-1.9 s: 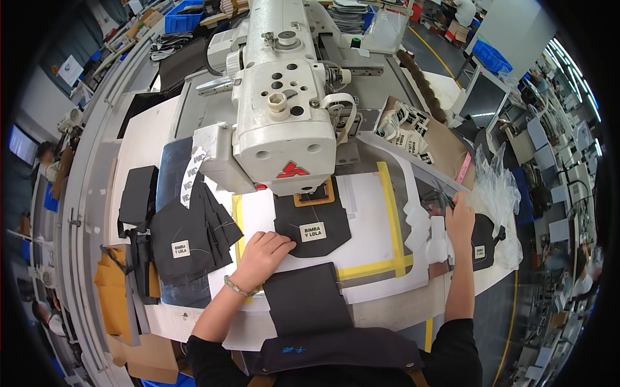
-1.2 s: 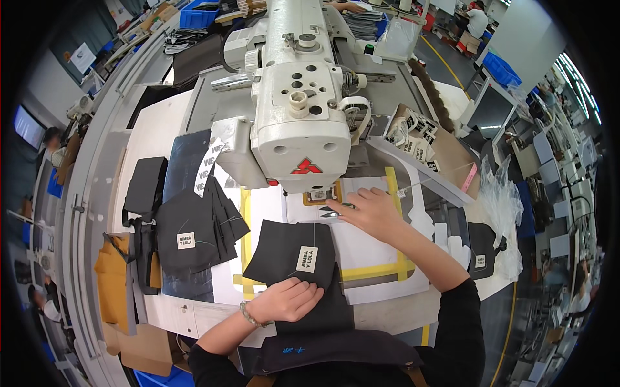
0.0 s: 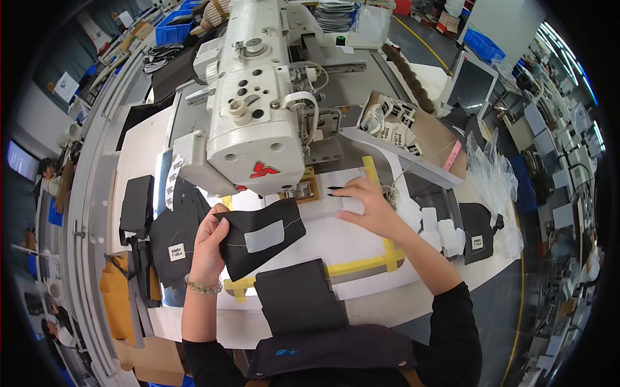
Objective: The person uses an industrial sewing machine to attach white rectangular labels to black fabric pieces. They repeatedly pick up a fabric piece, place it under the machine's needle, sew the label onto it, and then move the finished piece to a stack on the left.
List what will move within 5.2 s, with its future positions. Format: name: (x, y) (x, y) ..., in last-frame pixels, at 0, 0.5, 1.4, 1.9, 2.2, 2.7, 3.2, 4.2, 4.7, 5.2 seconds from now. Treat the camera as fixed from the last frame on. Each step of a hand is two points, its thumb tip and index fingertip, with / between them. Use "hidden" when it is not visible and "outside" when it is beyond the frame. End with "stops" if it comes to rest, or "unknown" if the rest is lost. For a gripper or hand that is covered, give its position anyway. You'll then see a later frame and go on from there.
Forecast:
black fabric piece with sewn label: (260, 237) (333, 225) (344, 235) (343, 233) (343, 233) (343, 233) (344, 235) stops
left hand: (227, 217)/(227, 220) (289, 276)/(290, 273) (346, 263)/(357, 258) (346, 264)/(358, 258) (345, 265)/(355, 258) (347, 264)/(359, 258) (341, 263)/(351, 253) (338, 264)/(348, 245) (317, 273)/(320, 256) (344, 285)/(352, 271)
right hand: (341, 214)/(337, 191) (381, 231)/(367, 228) (375, 270)/(368, 264) (381, 260)/(366, 257) (382, 261)/(367, 257) (380, 261)/(368, 258) (384, 256)/(368, 250) (385, 257)/(367, 257) (383, 260)/(367, 259) (380, 263)/(373, 254)

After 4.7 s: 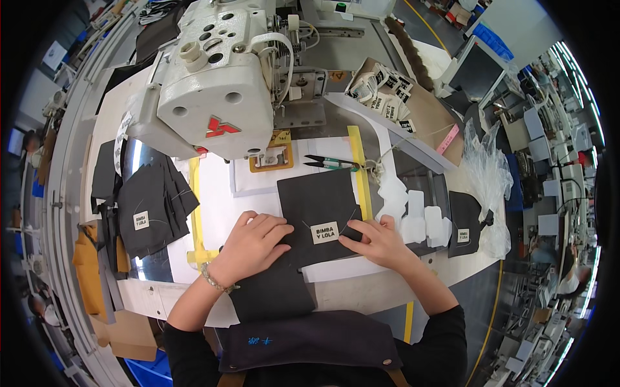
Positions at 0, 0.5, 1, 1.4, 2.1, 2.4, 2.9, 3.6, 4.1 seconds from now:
black fabric piece with sewn label: (320, 216) (320, 213) (319, 209) (326, 209) (127, 188) (148, 210) stops
green and black thread snips: (330, 163) (330, 163) (330, 163) (330, 163) (330, 163) (330, 163) (331, 164) (405, 161) (401, 159)
left hand: (287, 251)/(291, 232) (316, 265)/(326, 251) (312, 257)/(321, 245) (300, 215)/(302, 197) (107, 210)/(106, 199) (158, 243)/(153, 230) (205, 242)/(196, 222) (258, 241)/(259, 230) (279, 246)/(281, 237)
right hand: (361, 241)/(344, 239) (358, 244)/(351, 234) (344, 253)/(347, 229) (352, 199)/(355, 195) (380, 184)/(370, 184) (371, 182)/(367, 179) (344, 169)/(346, 155) (413, 173)/(416, 163) (413, 206)/(419, 197)

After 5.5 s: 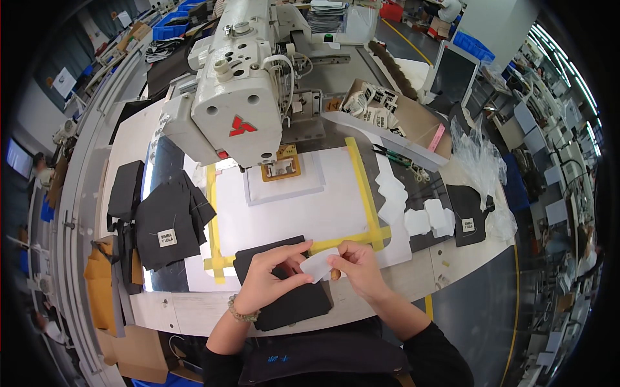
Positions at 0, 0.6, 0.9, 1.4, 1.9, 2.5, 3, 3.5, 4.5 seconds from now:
thin white backing patch: (320, 264) (319, 257) (312, 267) (311, 262) (312, 265) (279, 214) (293, 197) (295, 188) (282, 168)
thin white backing patch: hidden hidden hidden hidden (324, 267) (376, 191) stops
left hand: (311, 277)/(312, 243) (303, 270)/(304, 240) (306, 267)/(312, 248) (304, 268)/(296, 260) (305, 272)/(308, 268) (268, 220)/(271, 214) (282, 204)/(286, 198) (287, 221)/(295, 200) (292, 222)/(283, 182)
right hand: (327, 259)/(331, 262) (327, 250)/(336, 259) (315, 268)/(321, 270) (318, 264)/(323, 265) (323, 264)/(320, 266) (391, 180)/(395, 165) (306, 202)/(303, 193) (314, 190)/(311, 188) (299, 208)/(297, 182)

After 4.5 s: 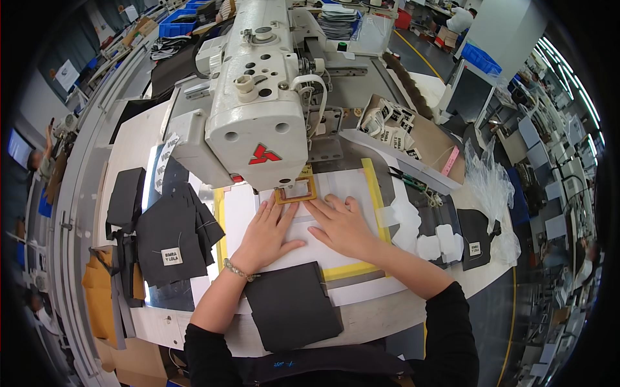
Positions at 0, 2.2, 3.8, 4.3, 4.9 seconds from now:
plain black fabric piece: (294, 306) (296, 305) (343, 226) (348, 225) (348, 220)
left hand: (303, 243)/(295, 201) (299, 280)/(300, 274) (347, 279)/(359, 256) (312, 259)/(319, 251) (307, 249)/(314, 241)
right hand: (311, 230)/(310, 203) (338, 275)/(332, 252) (360, 259)/(373, 221) (364, 255)/(378, 216) (366, 249)/(377, 212)

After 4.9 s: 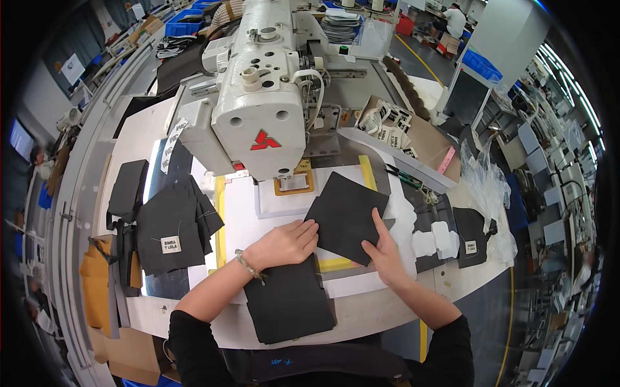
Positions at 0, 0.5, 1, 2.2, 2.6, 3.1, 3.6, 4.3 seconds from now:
plain black fabric piece: (346, 217) (323, 192) (296, 186) stops
left hand: (305, 241)/(312, 234) (289, 222)/(296, 212) (270, 217)/(275, 204) (266, 223)/(263, 214) (267, 223)/(264, 215) (263, 223)/(267, 211) (263, 222)/(267, 207) (276, 224)/(270, 195)
right hand: (362, 244)/(374, 208) (351, 213)/(353, 183) (319, 211)/(317, 196) (324, 213)/(322, 196) (334, 219)/(331, 209) (332, 221)/(328, 207) stops

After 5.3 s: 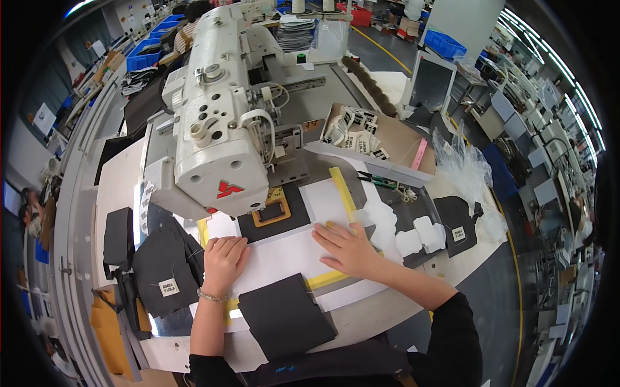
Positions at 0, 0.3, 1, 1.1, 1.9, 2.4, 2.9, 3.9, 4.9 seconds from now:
white printed brand label: hidden hidden (372, 154) (319, 200) (272, 215) stops
left hand: (245, 248)/(244, 241) (241, 250)/(242, 245) (256, 253)/(254, 247) (278, 253)/(275, 245) (269, 232)/(271, 223) (283, 242)/(271, 218) (276, 246)/(260, 217) (274, 244)/(247, 216) (275, 241)/(249, 217)
right hand: (324, 259)/(317, 235) (366, 179)/(363, 169) (366, 160)/(370, 158) (331, 203)/(336, 200) (284, 221)/(283, 217) (286, 229)/(283, 221) (284, 235)/(272, 217) (284, 241)/(270, 219) (289, 234)/(276, 216)

